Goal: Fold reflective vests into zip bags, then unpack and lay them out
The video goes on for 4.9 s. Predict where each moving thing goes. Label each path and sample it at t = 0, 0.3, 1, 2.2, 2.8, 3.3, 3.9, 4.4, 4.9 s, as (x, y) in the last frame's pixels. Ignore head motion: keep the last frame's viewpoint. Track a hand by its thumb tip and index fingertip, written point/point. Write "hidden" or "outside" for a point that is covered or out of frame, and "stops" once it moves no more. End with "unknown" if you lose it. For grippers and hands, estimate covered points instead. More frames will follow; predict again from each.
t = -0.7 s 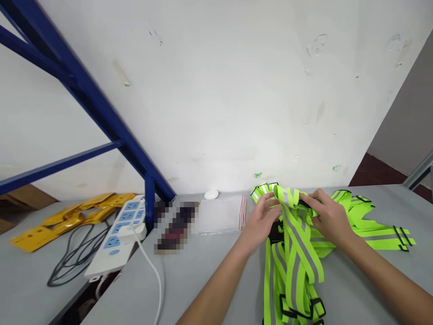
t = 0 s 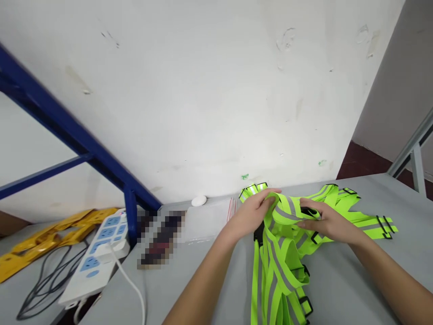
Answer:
neon green reflective strap vest: (286, 221) (291, 222) (313, 195) (294, 200) (255, 205) (271, 229) (272, 231) (268, 235) (263, 240)
left hand: (275, 197)/(284, 195) (274, 203)/(284, 204) (311, 259)/(285, 211) (228, 228)/(239, 236) (238, 268)/(248, 254) (275, 250)/(281, 222) (267, 219)/(281, 217) (260, 219)/(262, 205) (249, 208)/(269, 204)
right hand: (297, 223)/(293, 212) (307, 225)/(298, 207) (327, 191)/(321, 187) (308, 187)/(310, 184) (262, 189)/(266, 176) (293, 208)/(289, 198) (300, 218)/(278, 212) (292, 225)/(273, 222) (285, 238)/(267, 241)

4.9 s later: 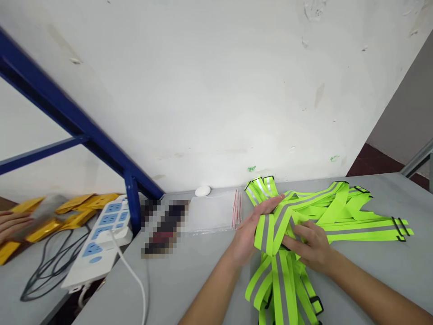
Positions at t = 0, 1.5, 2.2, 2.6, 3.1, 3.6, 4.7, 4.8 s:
neon green reflective strap vest: (275, 237) (268, 231) (271, 223) (274, 225) (282, 225) (278, 225) (283, 234) (282, 233)
left hand: (262, 203)/(283, 199) (282, 239)/(286, 213) (275, 212)/(277, 206) (261, 204)/(279, 205) (270, 204)/(278, 210) (262, 199)/(274, 199) (297, 246)/(300, 237) (295, 246)/(300, 236)
right hand: (297, 235)/(279, 237) (293, 213)/(273, 202) (281, 217)/(281, 189) (273, 223)/(274, 203) (284, 222)/(280, 195) (288, 204)/(289, 193) (292, 218)/(281, 213) (295, 218)/(281, 215)

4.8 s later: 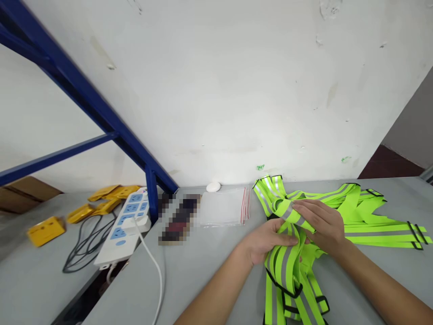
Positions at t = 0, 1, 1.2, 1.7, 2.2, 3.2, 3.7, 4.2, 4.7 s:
neon green reflective strap vest: (289, 230) (282, 218) (282, 215) (289, 214) (283, 214) (292, 216) (293, 218) (291, 213) (295, 216)
left hand: (302, 243)/(307, 234) (278, 203)/(274, 197) (276, 203)/(270, 196) (286, 215)/(285, 200) (277, 208)/(284, 200) (293, 216)/(286, 199) (293, 218)/(283, 199) (290, 212)/(279, 197) (294, 222)/(288, 202)
right hand: (302, 216)/(289, 213) (294, 218)/(276, 208) (295, 224)/(278, 208) (290, 215)/(291, 199) (295, 217)/(280, 211) (305, 196)/(293, 190) (306, 193)/(292, 187) (294, 205)/(292, 203) (290, 218)/(290, 209)

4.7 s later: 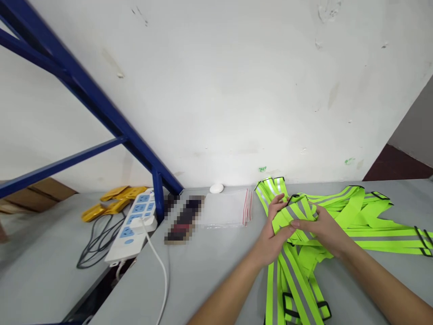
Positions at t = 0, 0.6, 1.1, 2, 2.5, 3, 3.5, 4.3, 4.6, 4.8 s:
neon green reflective strap vest: (296, 218) (301, 215) (282, 246) (296, 222) (301, 216) (297, 221) (298, 225) (290, 228) (289, 230) (287, 225)
clear zip bag with red seal: hidden (227, 206) (276, 195) (280, 198) (285, 194) (283, 194) (279, 199) (273, 202) (279, 201) (286, 203)
left hand: (295, 224)/(289, 204) (241, 206)/(237, 208) (285, 223)/(290, 220) (277, 216)/(288, 212) (278, 214)/(279, 205) (274, 208)/(278, 216) (284, 221)/(289, 218) (278, 214)/(288, 210) (286, 217)/(283, 203) (282, 217)/(286, 214)
right hand: (290, 221)/(290, 211) (310, 218)/(294, 208) (291, 262)/(275, 262) (304, 225)/(283, 220) (298, 219)/(296, 204) (291, 224)/(293, 208) (304, 227)/(293, 215) (305, 235)/(288, 229) (304, 238)/(288, 233) (303, 233)/(285, 227)

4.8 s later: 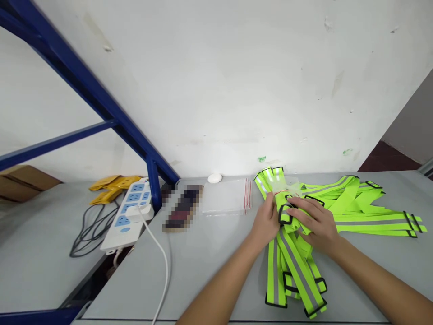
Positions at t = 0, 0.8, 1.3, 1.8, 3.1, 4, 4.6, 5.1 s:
neon green reflective strap vest: (288, 210) (288, 208) (288, 207) (288, 207) (290, 206) (288, 199) (285, 193) (294, 204)
clear zip bag with red seal: (287, 190) (278, 184) (279, 185) (281, 184) (280, 185) (274, 185) (274, 178) (275, 182)
left hand: (283, 204)/(287, 201) (273, 207)/(276, 211) (275, 203)/(279, 207) (273, 200)/(278, 204) (279, 199)/(280, 206) (277, 198)/(279, 202) (272, 192)/(273, 188) (281, 201)/(282, 203)
right hand: (303, 218)/(287, 212) (306, 212)/(285, 201) (301, 210)/(284, 198) (300, 213)/(285, 206) (300, 215)/(283, 203) (300, 204)/(284, 195) (291, 195)/(284, 182) (287, 203)/(286, 191)

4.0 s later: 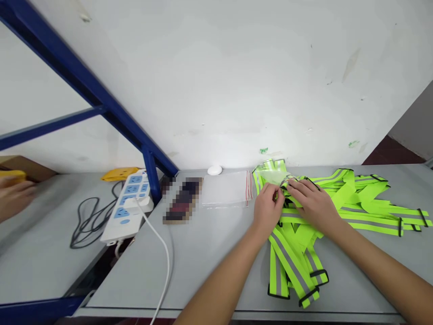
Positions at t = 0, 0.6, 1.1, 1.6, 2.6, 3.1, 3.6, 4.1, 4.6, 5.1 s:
neon green reflective strap vest: (291, 191) (288, 185) (298, 197) (280, 194) (277, 189) (283, 192) (283, 195) (281, 195) stops
clear zip bag with red seal: (277, 177) (277, 170) (277, 175) (271, 173) (273, 169) (282, 171) (282, 171) (286, 171) (284, 164) (288, 168)
left hand: (279, 190)/(282, 195) (275, 184)/(275, 181) (284, 194)/(285, 196) (265, 185)/(270, 195) (289, 192)/(270, 177) (290, 197)/(274, 179) (289, 201)/(278, 180) (283, 191)/(269, 179) (279, 187)/(266, 173) (279, 192)/(270, 175)
right hand: (303, 197)/(287, 188) (294, 188)/(287, 174) (291, 196)/(290, 183) (282, 203)/(271, 188) (299, 186)/(295, 162) (302, 187)/(300, 183) (300, 191)/(299, 192) (299, 194)/(302, 201) (300, 190)/(295, 192) (302, 188)/(305, 202)

